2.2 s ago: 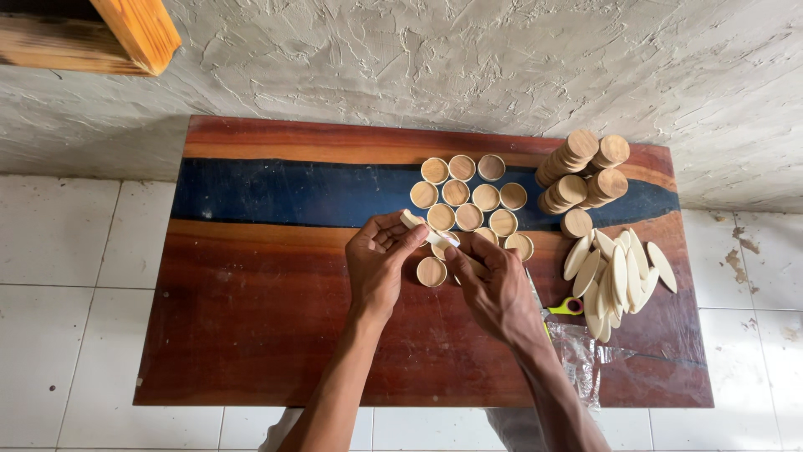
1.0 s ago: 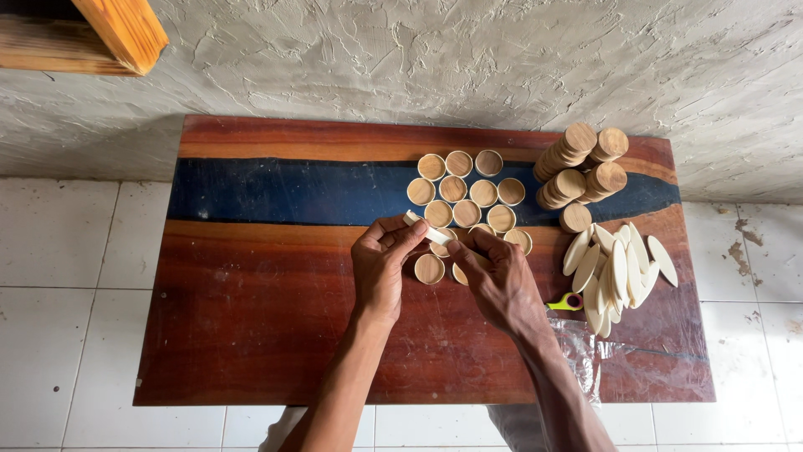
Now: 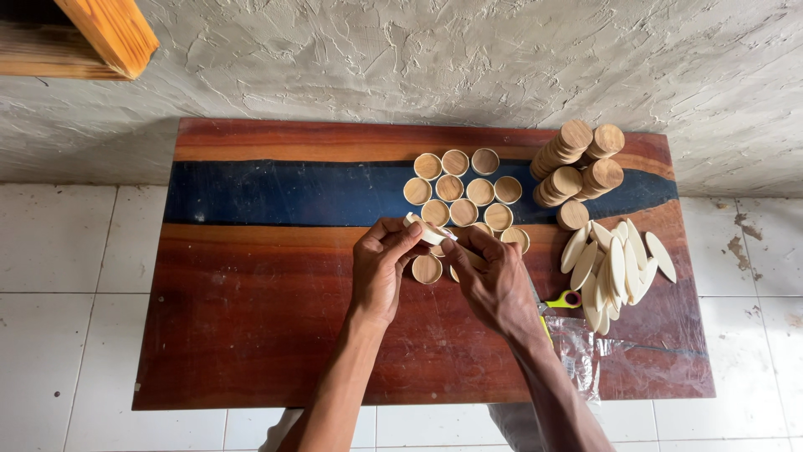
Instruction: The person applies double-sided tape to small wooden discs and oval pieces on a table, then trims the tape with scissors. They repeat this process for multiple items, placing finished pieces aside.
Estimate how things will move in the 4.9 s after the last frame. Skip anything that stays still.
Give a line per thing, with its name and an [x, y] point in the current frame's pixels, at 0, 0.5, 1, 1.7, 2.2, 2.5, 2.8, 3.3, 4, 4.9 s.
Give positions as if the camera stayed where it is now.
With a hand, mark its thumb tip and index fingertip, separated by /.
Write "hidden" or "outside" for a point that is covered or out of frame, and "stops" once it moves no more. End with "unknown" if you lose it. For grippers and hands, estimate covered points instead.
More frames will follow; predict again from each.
small round wooden disc: [422, 227] [422, 227] [423, 221] [411, 220] [415, 222] [417, 223] [417, 223] [423, 219] [430, 222] [402, 217]
roll of cream tape: [463, 249] [460, 247] [456, 249] [456, 248] [460, 248] [462, 248] [464, 239] [457, 248] [450, 261] [446, 258]
left hand: [420, 227]/[414, 224] [420, 224]/[416, 223] [426, 225]/[414, 210] [424, 228]/[403, 210] [424, 228]/[410, 217] [425, 229]/[412, 217] [424, 236]/[412, 211] [421, 227]/[408, 203] [447, 241]/[421, 212] [406, 219]/[390, 207]
right hand: [445, 242]/[454, 267] [439, 239]/[449, 264] [442, 238]/[450, 261] [436, 247]/[446, 269] [441, 242]/[452, 268] [441, 243]/[454, 269] [437, 242]/[451, 264] [438, 242]/[450, 261] [448, 241]/[459, 271] [440, 256]/[438, 279]

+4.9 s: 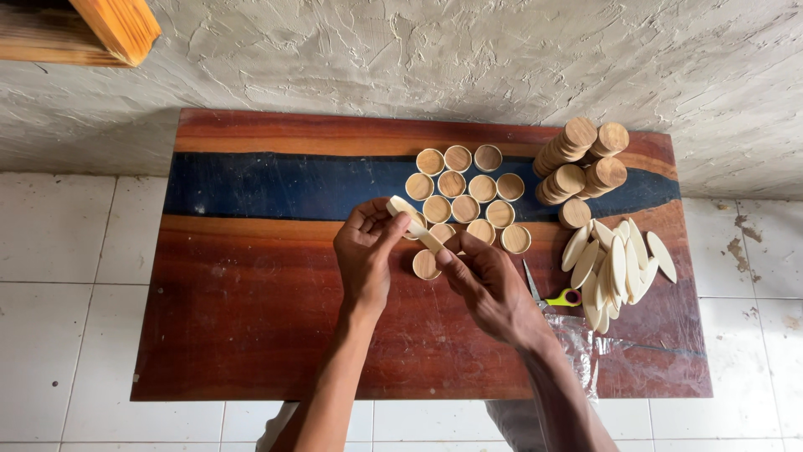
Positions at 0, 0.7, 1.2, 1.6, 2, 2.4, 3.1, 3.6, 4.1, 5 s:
small round wooden disc: [405, 213] [412, 219] [413, 218] [416, 220] [419, 221] [421, 222] [430, 222] [428, 222] [417, 217] [421, 223]
roll of cream tape: [449, 255] [465, 244] [466, 245] [466, 243] [467, 241] [467, 239] [472, 237] [466, 244] [468, 249] [469, 242]
left hand: [410, 216]/[393, 203] [408, 222]/[399, 206] [412, 221]/[401, 205] [413, 223]/[405, 207] [414, 223]/[408, 208] [416, 223]/[413, 209] [424, 230]/[422, 211] [434, 233]/[420, 215] [425, 226]/[404, 210] [426, 230]/[410, 211]
right hand: [444, 253]/[441, 276] [445, 244]/[457, 268] [448, 243]/[460, 270] [447, 243]/[458, 269] [447, 240]/[458, 266] [445, 238]/[458, 265] [450, 238]/[463, 260] [445, 243]/[456, 266] [449, 243]/[465, 273] [451, 238]/[468, 269]

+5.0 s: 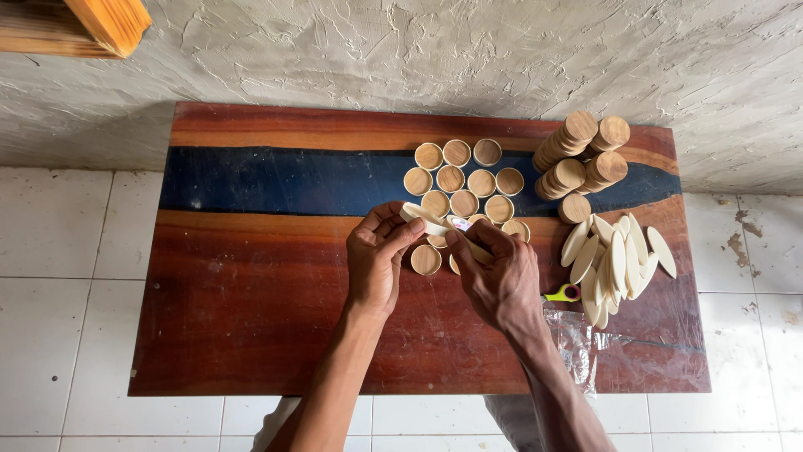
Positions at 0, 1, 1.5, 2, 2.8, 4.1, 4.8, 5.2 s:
left hand: [424, 224]/[409, 206] [416, 223]/[410, 201] [422, 226]/[401, 198] [420, 227]/[403, 201] [416, 230]/[406, 204] [414, 226]/[404, 209] [438, 239]/[417, 213] [443, 243]/[420, 214]
right hand: [450, 233]/[467, 264] [442, 235]/[457, 262] [444, 245]/[452, 272] [442, 239]/[461, 266] [439, 233]/[458, 260] [444, 234]/[460, 259] [444, 232]/[456, 263] [441, 232]/[455, 263]

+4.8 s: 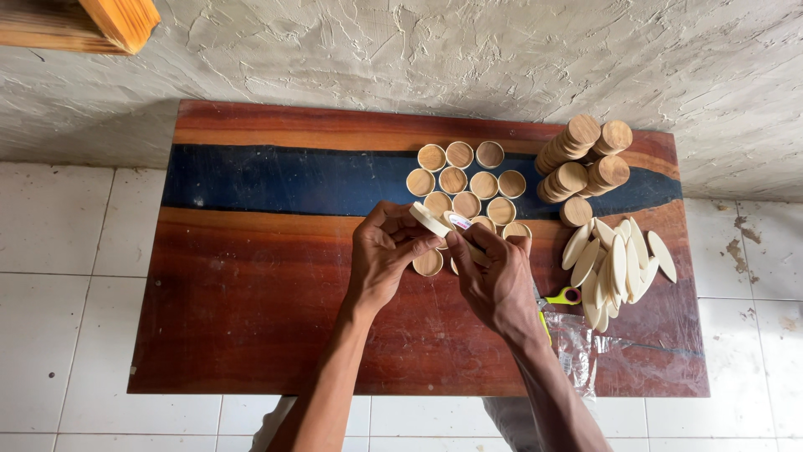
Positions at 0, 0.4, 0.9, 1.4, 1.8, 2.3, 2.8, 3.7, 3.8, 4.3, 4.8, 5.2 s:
small round wooden disc: [429, 218] [428, 220] [425, 218] [429, 218] [427, 218] [426, 220] [430, 223] [428, 220] [427, 222] [419, 241] [443, 288] [451, 288]
roll of cream tape: [467, 234] [464, 235] [464, 236] [471, 234] [470, 232] [470, 230] [475, 227] [465, 236] [466, 236] [468, 234] [491, 263] [490, 248]
left hand: [441, 240]/[420, 213] [446, 244]/[424, 214] [439, 234]/[418, 207] [444, 242]/[421, 201] [448, 244]/[419, 200] [440, 245]/[421, 204] [443, 251]/[427, 203] [445, 244]/[421, 201] [447, 246]/[421, 204] [444, 256]/[431, 214] [465, 285]/[481, 253] [466, 277]/[485, 266]
right hand: [447, 232]/[459, 264] [445, 232]/[458, 264] [440, 232]/[453, 262] [450, 238]/[457, 263] [447, 242]/[459, 265] [447, 237]/[458, 257] [450, 239]/[463, 257] [450, 236]/[456, 259] [455, 241]/[459, 262] [453, 255]/[452, 259] [475, 270]/[474, 264] [505, 249]/[507, 223]

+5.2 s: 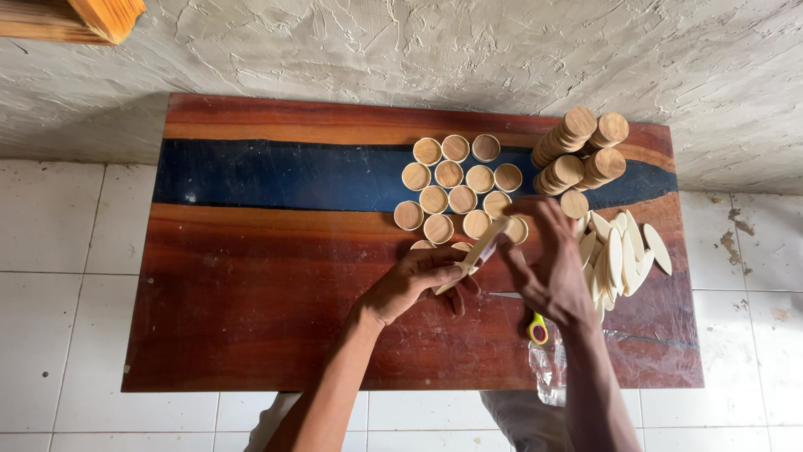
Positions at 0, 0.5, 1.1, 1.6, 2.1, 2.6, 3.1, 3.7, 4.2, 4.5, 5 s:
small round wooden disc: [448, 282] [433, 253] [431, 254] [429, 254] [430, 262] [439, 279] [447, 291] [448, 293] [448, 298] stops
roll of cream tape: [487, 242] [443, 206] [442, 203] [441, 199] [454, 210] [473, 232] [486, 247] stops
yellow-handled scissors: [534, 305] [534, 305] [535, 295] [549, 289] [563, 302] [523, 322] [519, 314] [533, 316] [524, 321] [528, 322] [516, 330]
left hand: [463, 272]/[482, 260] [447, 265]/[452, 243] [445, 268]/[452, 235] [442, 271]/[451, 238] [446, 284]/[453, 250] [454, 305]/[468, 272] [463, 315]/[472, 282] [461, 322]/[470, 291] [459, 331]/[466, 303] [463, 326]/[482, 292] [448, 325]/[474, 287]
right hand: [502, 243]/[504, 217] [538, 334]/[546, 288] [545, 319]/[547, 282] [556, 313]/[552, 285] [578, 337]/[553, 295] [553, 349]/[513, 319] [527, 349]/[497, 318] [533, 353]/[498, 323] [526, 358]/[497, 332] [530, 360]/[499, 332] [513, 352]/[501, 341]

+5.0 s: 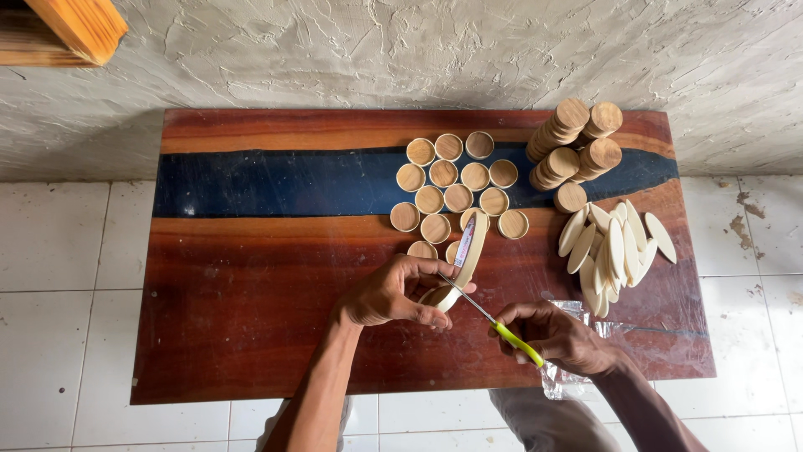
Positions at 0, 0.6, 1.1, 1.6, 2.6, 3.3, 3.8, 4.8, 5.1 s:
small round wooden disc: [439, 299] [439, 302] [443, 304] [444, 305] [434, 293] [422, 250] [437, 255] stops
roll of cream tape: [470, 245] [471, 248] [473, 251] [472, 257] [459, 240] [531, 264] [533, 272] stops
yellow-handled scissors: [497, 325] [493, 331] [500, 331] [490, 328] [516, 292] stops
left hand: [441, 323]/[467, 284] [442, 329]/[467, 284] [439, 325]/[469, 283] [441, 328]/[469, 288] [441, 323]/[460, 274] [446, 275]/[438, 226] [454, 281]/[444, 227] [456, 279]/[444, 234] [453, 281]/[440, 242]
right hand: [511, 348]/[499, 337] [512, 357]/[499, 344] [542, 375]/[499, 326] [521, 362]/[512, 315] [505, 272]/[523, 256] [501, 265]/[523, 270] [449, 270]/[460, 250] [460, 261]/[461, 258] [460, 261]/[462, 259]

